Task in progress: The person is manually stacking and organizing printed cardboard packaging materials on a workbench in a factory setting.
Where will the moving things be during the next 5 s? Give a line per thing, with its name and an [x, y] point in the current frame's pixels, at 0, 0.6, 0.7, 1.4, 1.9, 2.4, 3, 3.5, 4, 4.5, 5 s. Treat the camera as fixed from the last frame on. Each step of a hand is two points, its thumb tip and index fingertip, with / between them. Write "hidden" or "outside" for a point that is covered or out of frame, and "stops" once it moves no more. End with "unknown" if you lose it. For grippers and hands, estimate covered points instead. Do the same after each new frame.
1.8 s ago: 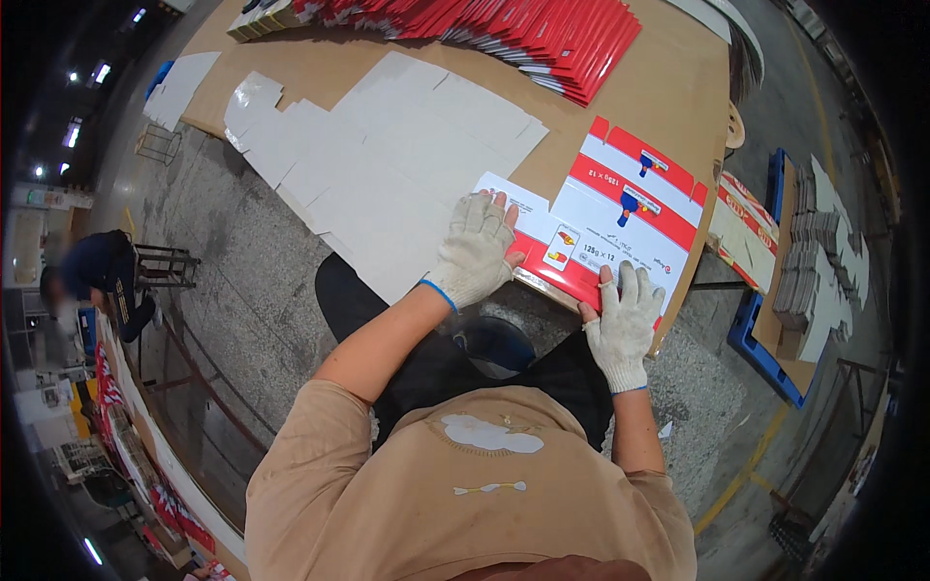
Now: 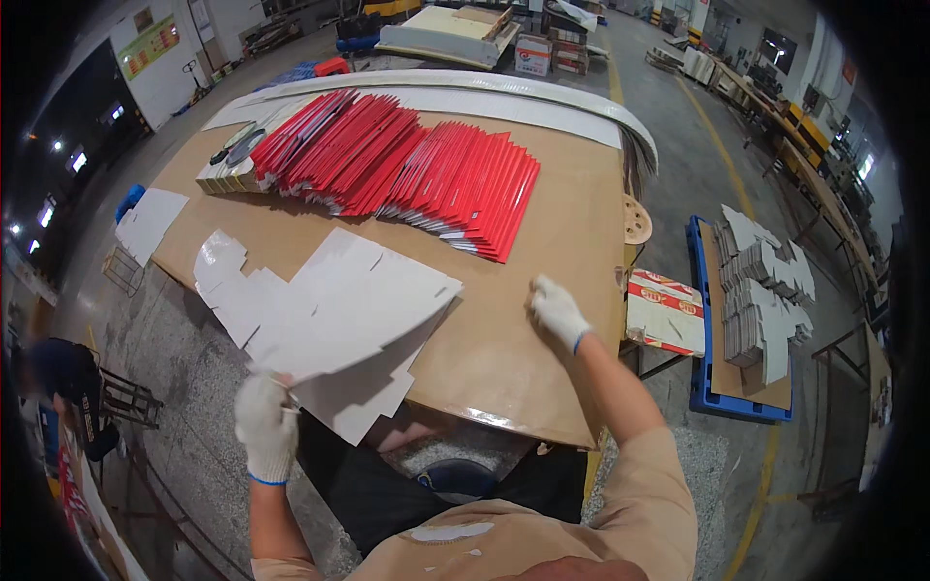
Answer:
red and white printed carton blank: [341, 309] [501, 384] [506, 376] [512, 368] [525, 399] [530, 357] [531, 373] [536, 369] [541, 370] stops
left hand: [286, 401]/[286, 390] [414, 408]/[414, 388] [421, 391]/[419, 384] [509, 401]/[516, 387] [542, 424]/[552, 405] [502, 365]/[495, 356] [433, 396]/[434, 377] [392, 361]/[383, 360] [471, 400]/[470, 382] [486, 410]/[473, 369] [488, 382]/[484, 372]
right hand: [532, 296]/[529, 298] [597, 447]/[598, 442] [600, 439]/[600, 431] [580, 400]/[597, 366] [583, 387]/[598, 360] [577, 401]/[572, 368] [580, 412]/[579, 382] [581, 414]/[576, 385] [555, 423]/[565, 389] [547, 433]/[562, 399] [532, 454]/[532, 440]

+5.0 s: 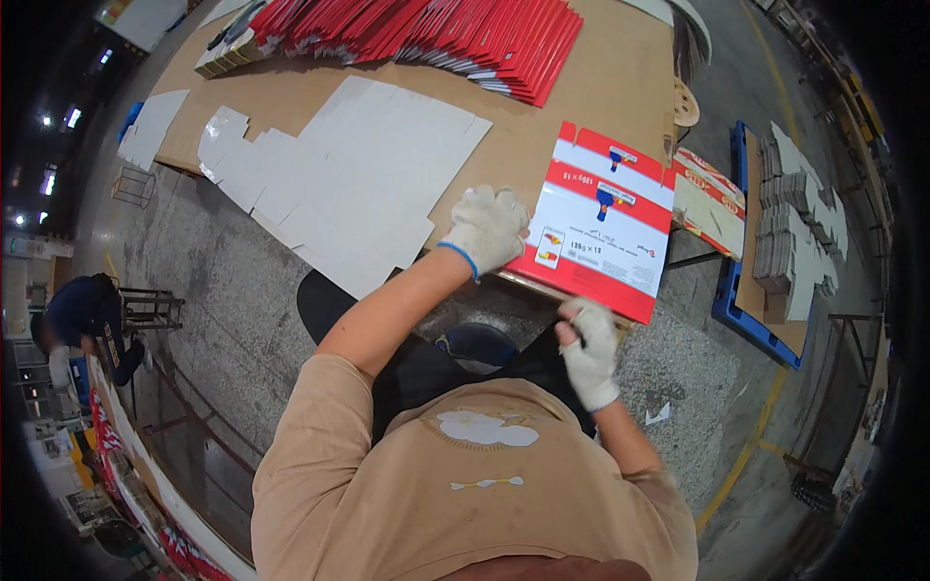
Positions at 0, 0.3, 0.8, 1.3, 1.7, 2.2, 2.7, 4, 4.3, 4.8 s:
red and white printed carton blank: [589, 225] [631, 230] [609, 82] [573, 66] hidden hidden hidden hidden hidden hidden
red and white printed carton blank: [349, 174] [349, 174] [349, 174] [335, 163] [492, 227] [553, 218] [561, 224] [563, 216] [570, 221] [568, 224]
left hand: [522, 237]/[517, 225] [524, 303]/[531, 258] [381, 312]/[373, 260] [314, 266]/[311, 249] [486, 326]/[502, 284] [500, 239]/[491, 226] [500, 235]/[504, 219] [453, 230]/[440, 228] [468, 231]/[459, 224] [411, 219]/[408, 196]
right hand: [563, 325]/[565, 309] [607, 319]/[606, 295] [646, 118]/[639, 113] [596, 150]/[593, 151] [578, 319]/[576, 309] [633, 311]/[644, 287] [640, 294]/[680, 270] [600, 283]/[602, 252] [609, 288]/[612, 256] [612, 287]/[614, 256]

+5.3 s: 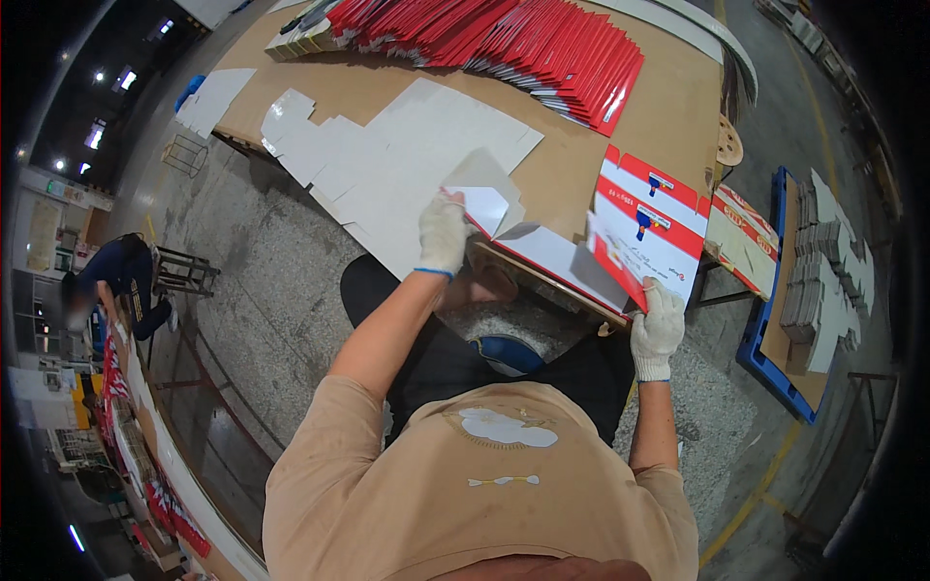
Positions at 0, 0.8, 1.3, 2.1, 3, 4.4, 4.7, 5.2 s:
red and white printed carton blank: [607, 247] [621, 251] [641, 253] [621, 100] hidden hidden hidden hidden
red and white printed carton blank: [400, 157] [400, 157] [400, 157] [400, 157] [605, 240] [610, 227] [590, 224] [608, 238]
left hand: [463, 196]/[470, 207] [555, 268]/[563, 236] [545, 314]/[555, 286] [400, 272]/[402, 247] [501, 242]/[494, 235] [576, 289]/[585, 269] [512, 226]/[504, 206] [498, 254]/[504, 230]
right hand: [642, 310]/[647, 275] [610, 317]/[630, 286] [636, 337]/[630, 324] [622, 118]/[619, 120] [654, 347]/[658, 334] [641, 287]/[642, 255] [626, 282]/[625, 261] [637, 298]/[642, 272]

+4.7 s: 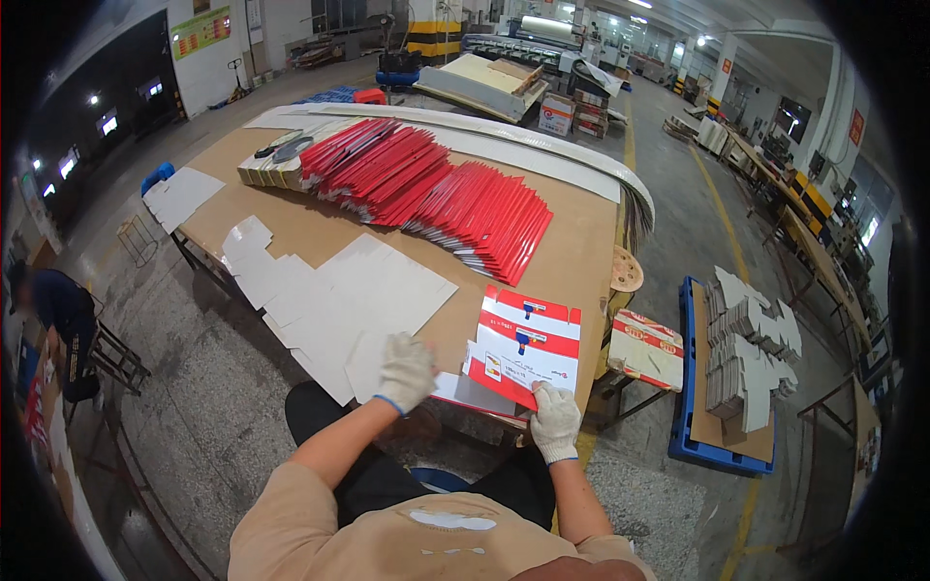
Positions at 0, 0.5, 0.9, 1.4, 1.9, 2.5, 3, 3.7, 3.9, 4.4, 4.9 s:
red and white printed carton blank: [501, 359] [519, 368] [513, 371] [521, 377] [522, 371] [526, 370] [528, 370] [543, 379] [588, 285] [540, 254] hidden
red and white printed carton blank: [349, 301] [349, 301] [349, 301] [349, 301] [349, 301] [349, 301] [349, 301] [349, 301] [349, 301] [343, 290] [468, 381]
left hand: [436, 368]/[429, 351] [423, 391]/[429, 371] [424, 341]/[415, 322] [379, 346]/[378, 355] [460, 399]/[456, 382] [472, 391]/[480, 365] [464, 400]/[460, 365] [380, 406]/[377, 366] [346, 426]/[343, 377] [319, 352]/[317, 335] [403, 404]/[405, 380]
right hand: [540, 407]/[537, 389] [551, 419]/[553, 396] [554, 421]/[553, 399] [560, 425]/[561, 398] [531, 429]/[541, 400] [527, 437]/[540, 407] [528, 434]/[540, 407] [623, 411]/[617, 400] [617, 311]/[614, 307] [541, 302]/[545, 293] [574, 454]/[567, 440]

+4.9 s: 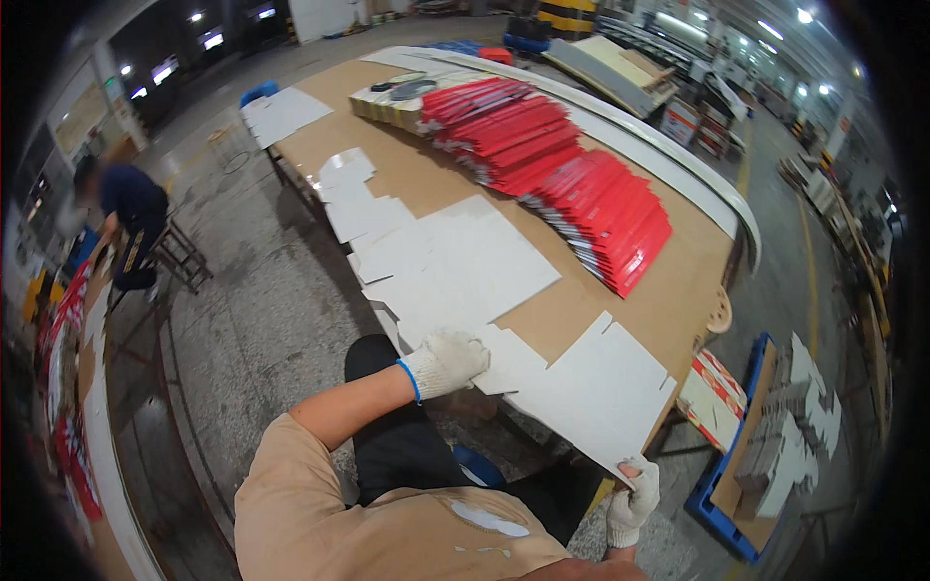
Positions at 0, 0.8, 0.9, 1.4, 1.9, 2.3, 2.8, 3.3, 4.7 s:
red and white printed carton blank: [545, 375] [580, 379] [598, 392] [602, 375] [584, 378] [591, 383] [596, 383] [600, 390] [658, 358]
left hand: [474, 381]/[483, 357] [534, 382]/[541, 374] [542, 393]/[557, 380] [553, 432]/[555, 422] [493, 356]/[485, 348] [459, 348]/[471, 329] [483, 319]/[474, 326] [528, 396]/[531, 374] [414, 364]/[422, 325]
right hand: [619, 483]/[620, 469] [627, 465]/[663, 453] [663, 458]/[696, 456] [611, 445]/[621, 416] [599, 439]/[607, 417] [608, 448]/[616, 426] [611, 452]/[622, 423] [585, 447]/[609, 423] [708, 399]/[707, 383]

